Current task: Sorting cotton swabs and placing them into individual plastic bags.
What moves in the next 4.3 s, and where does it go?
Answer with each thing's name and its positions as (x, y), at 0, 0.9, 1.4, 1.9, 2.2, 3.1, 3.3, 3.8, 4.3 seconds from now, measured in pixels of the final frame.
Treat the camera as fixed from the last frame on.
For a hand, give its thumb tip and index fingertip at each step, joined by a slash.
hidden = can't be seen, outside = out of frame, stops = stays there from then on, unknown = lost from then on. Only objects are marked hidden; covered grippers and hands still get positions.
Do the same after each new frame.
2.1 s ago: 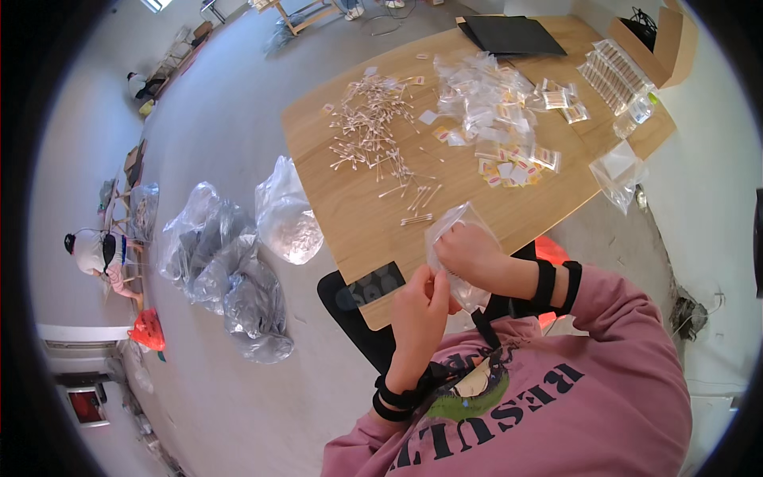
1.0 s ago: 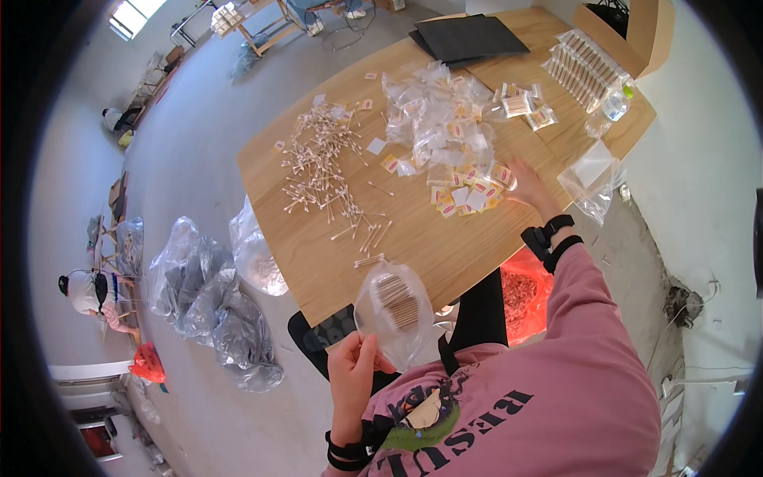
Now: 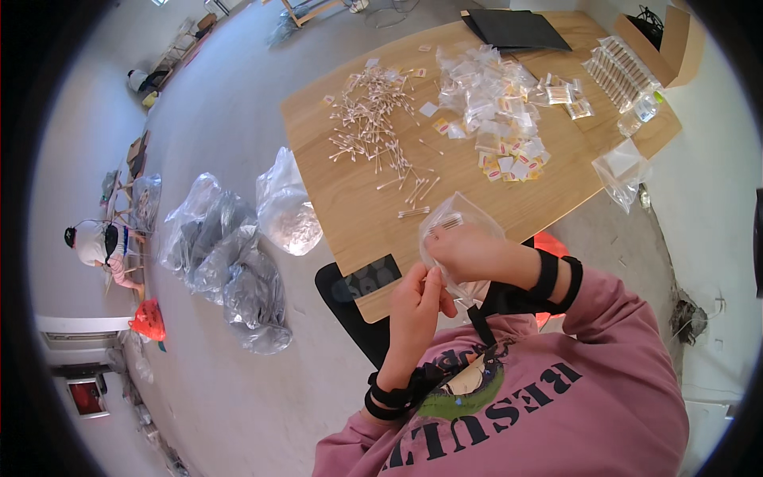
large clear zip bag: (460, 244) (444, 256) (442, 258) (450, 241) (436, 259) (446, 259) (453, 248) (456, 235) (462, 236)
small packet of cotton swabs: hidden hidden hidden hidden hidden (586, 134) (564, 120) (446, 241) (451, 232)
small packet of cotton swabs: hidden hidden hidden hidden (560, 108) (569, 167) stops
left hand: (435, 268)/(442, 287) (426, 274)/(432, 292) (421, 299)/(425, 310) (427, 306)/(432, 316) (413, 316)/(417, 322) (432, 292)/(438, 304) (436, 274)/(444, 287) (444, 266)/(450, 276) (447, 266)/(452, 276)
right hand: (452, 265)/(440, 248) (439, 266)/(436, 254) (556, 123)/(557, 102) (535, 90)/(547, 82) (540, 113)/(549, 106) (587, 137)/(600, 137) (579, 136)/(577, 119) (446, 246)/(440, 230) (451, 247)/(444, 230)

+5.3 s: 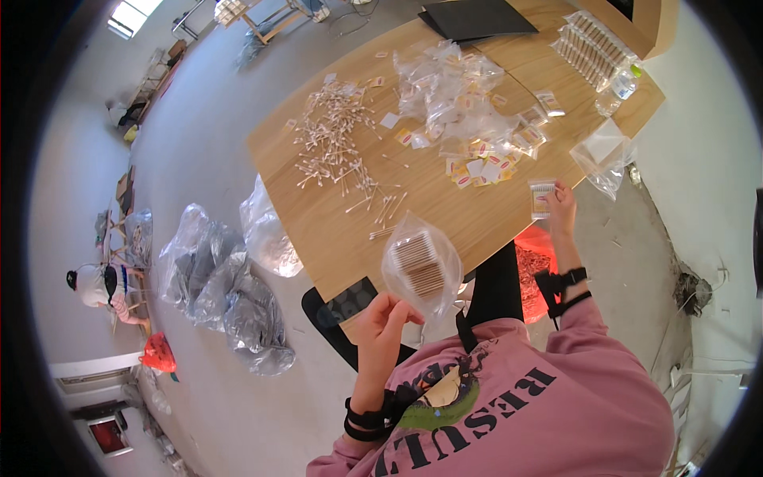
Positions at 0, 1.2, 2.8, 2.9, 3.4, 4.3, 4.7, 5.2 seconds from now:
small packet of cotton swabs: (544, 199) (420, 268) (419, 256) (413, 252) (414, 262) (417, 269) (410, 268) hidden
left hand: (405, 302)/(412, 312) (406, 303)/(417, 314) (406, 307)/(414, 315) (409, 302)/(419, 311) (420, 303)/(428, 311) (402, 306)/(413, 315) (401, 305)/(411, 315) (394, 308)/(404, 321)
right hand: (544, 192)/(553, 180) (436, 291)/(426, 281) (450, 252)/(431, 234) (442, 257)/(430, 241) (435, 257)/(421, 252) (422, 262)/(416, 251) (416, 268)/(409, 255) (421, 269)/(410, 261)

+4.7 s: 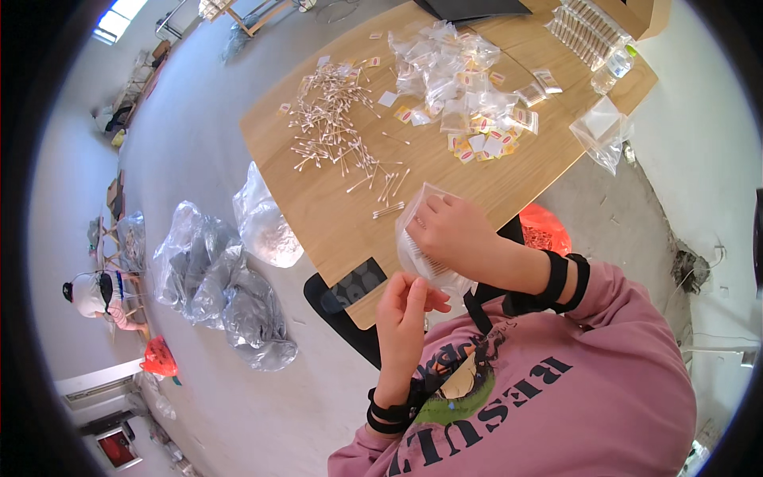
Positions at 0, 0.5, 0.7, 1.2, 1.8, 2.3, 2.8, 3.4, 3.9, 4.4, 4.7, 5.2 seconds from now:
small packet of cotton swabs: (522, 118) (522, 118) (519, 111) (522, 124) (464, 230) (427, 238) (428, 236) hidden hidden hidden hidden hidden
left hand: (420, 278)/(430, 289) (412, 283)/(423, 296) (415, 282)/(425, 294) (422, 283)/(429, 293) (421, 276)/(429, 285) (425, 276)/(433, 285) (422, 279)/(432, 290) (494, 259)/(486, 257) (499, 250)/(487, 246) (481, 254)/(467, 261) (441, 278)/(430, 290) (419, 294)/(416, 305)
right hand: (430, 241)/(422, 227) (437, 240)/(425, 232) (515, 118)/(514, 103) (527, 134)/(527, 118) (480, 240)/(476, 201) (449, 252)/(436, 249) (447, 251)/(441, 242) (485, 251)/(462, 226) (481, 259)/(455, 220) (464, 259)/(440, 228) (493, 189)/(474, 184) (524, 116)/(521, 101)

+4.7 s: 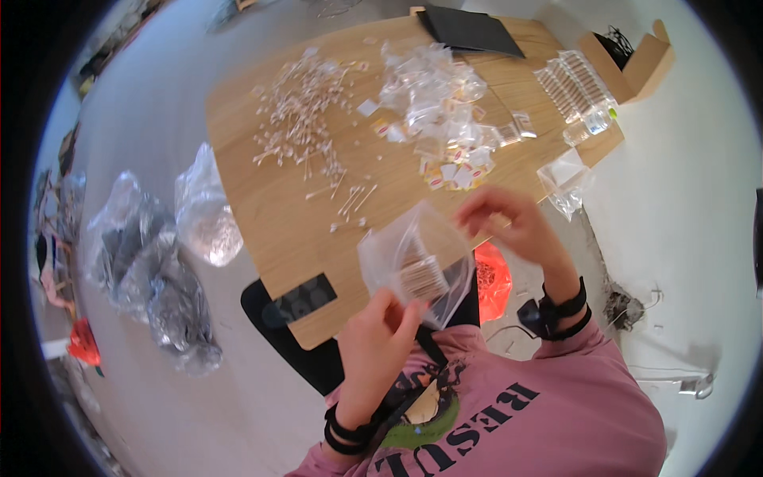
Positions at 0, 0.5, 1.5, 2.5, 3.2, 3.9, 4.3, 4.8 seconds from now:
large clear zip bag: (416, 262) (399, 279) (413, 267) (411, 256) (396, 254) (400, 268) (406, 270) (410, 263)
small packet of cotton swabs: (507, 134) (499, 142) (450, 263) (405, 251) hidden hidden hidden hidden
small packet of cotton swabs: (525, 125) (525, 125) (525, 125) (525, 125) (525, 125) (525, 125) (524, 142) (471, 262)
left hand: (411, 305)/(397, 316) (386, 320)/(381, 330) (398, 296)/(401, 313) (389, 292)/(394, 316) (409, 263)/(407, 247) (409, 290)/(405, 286) (420, 296)/(416, 287) (395, 303)/(352, 275)
right hand: (478, 223)/(461, 215) (494, 154)/(495, 139) (478, 280)/(472, 245) (413, 258)/(405, 250) (435, 272)/(432, 242) (502, 133)/(521, 120) (514, 147)/(518, 143) (466, 273)/(453, 247)

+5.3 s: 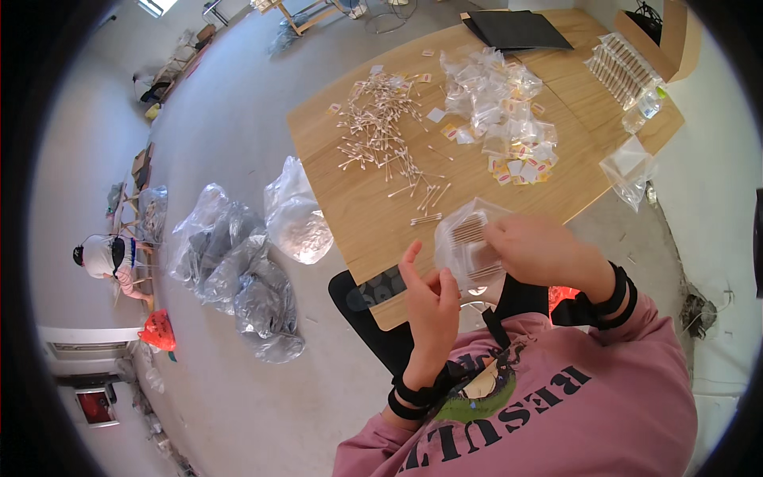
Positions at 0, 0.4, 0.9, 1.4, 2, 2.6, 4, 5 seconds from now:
large clear zip bag: (473, 247) (474, 243) (477, 246) (455, 246) (435, 259) (395, 279) (407, 280) (419, 277)
small packet of cotton swabs: (480, 256) (471, 240) hidden hidden hidden hidden hidden hidden
left hand: (445, 271)/(421, 248) (449, 274)/(428, 247) (444, 271)/(416, 243) (439, 258)/(431, 236) (401, 272)/(395, 279) (347, 291)/(346, 304) (364, 291)/(364, 309) (374, 291)/(375, 306)
right hand: (503, 258)/(495, 242) (485, 262)/(482, 253) (499, 235)/(510, 208) (451, 273)/(452, 259) (433, 321)/(427, 306) (450, 287)/(437, 256) (447, 284)/(432, 269) (447, 296)/(424, 284)

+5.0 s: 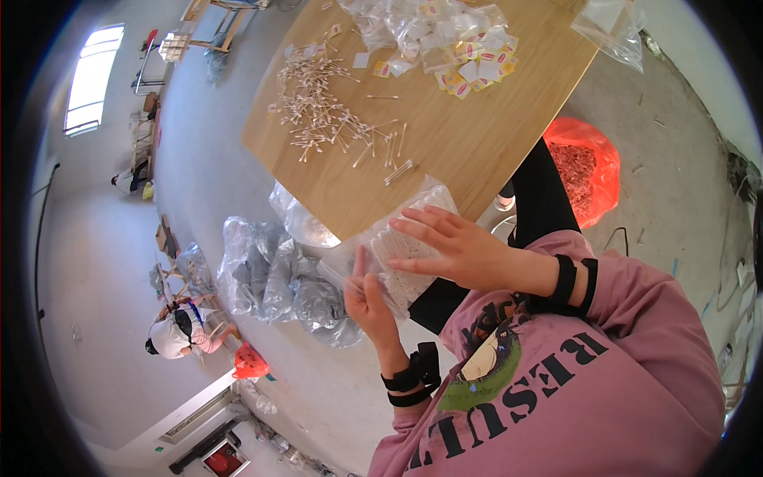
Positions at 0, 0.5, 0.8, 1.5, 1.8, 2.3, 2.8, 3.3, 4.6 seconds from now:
large clear zip bag: (401, 248) (393, 249) (393, 250) (395, 251) (395, 251) (395, 250) (398, 249) (400, 250) (421, 237)
left hand: (368, 277)/(374, 291) (354, 280)/(358, 285) (353, 281)/(357, 278) (356, 279)/(362, 288) (354, 279)/(359, 287) (359, 279)/(365, 293) (362, 279)/(368, 290) (366, 274)/(372, 286) (425, 257)/(396, 242)
right hand: (434, 259)/(399, 261) (485, 236)/(455, 234) (481, 236)/(450, 236) (468, 242)/(442, 245) (467, 243)/(443, 244) (456, 259)/(431, 257) (451, 265)/(425, 265) (453, 263)/(420, 267) (482, 210)/(460, 186)

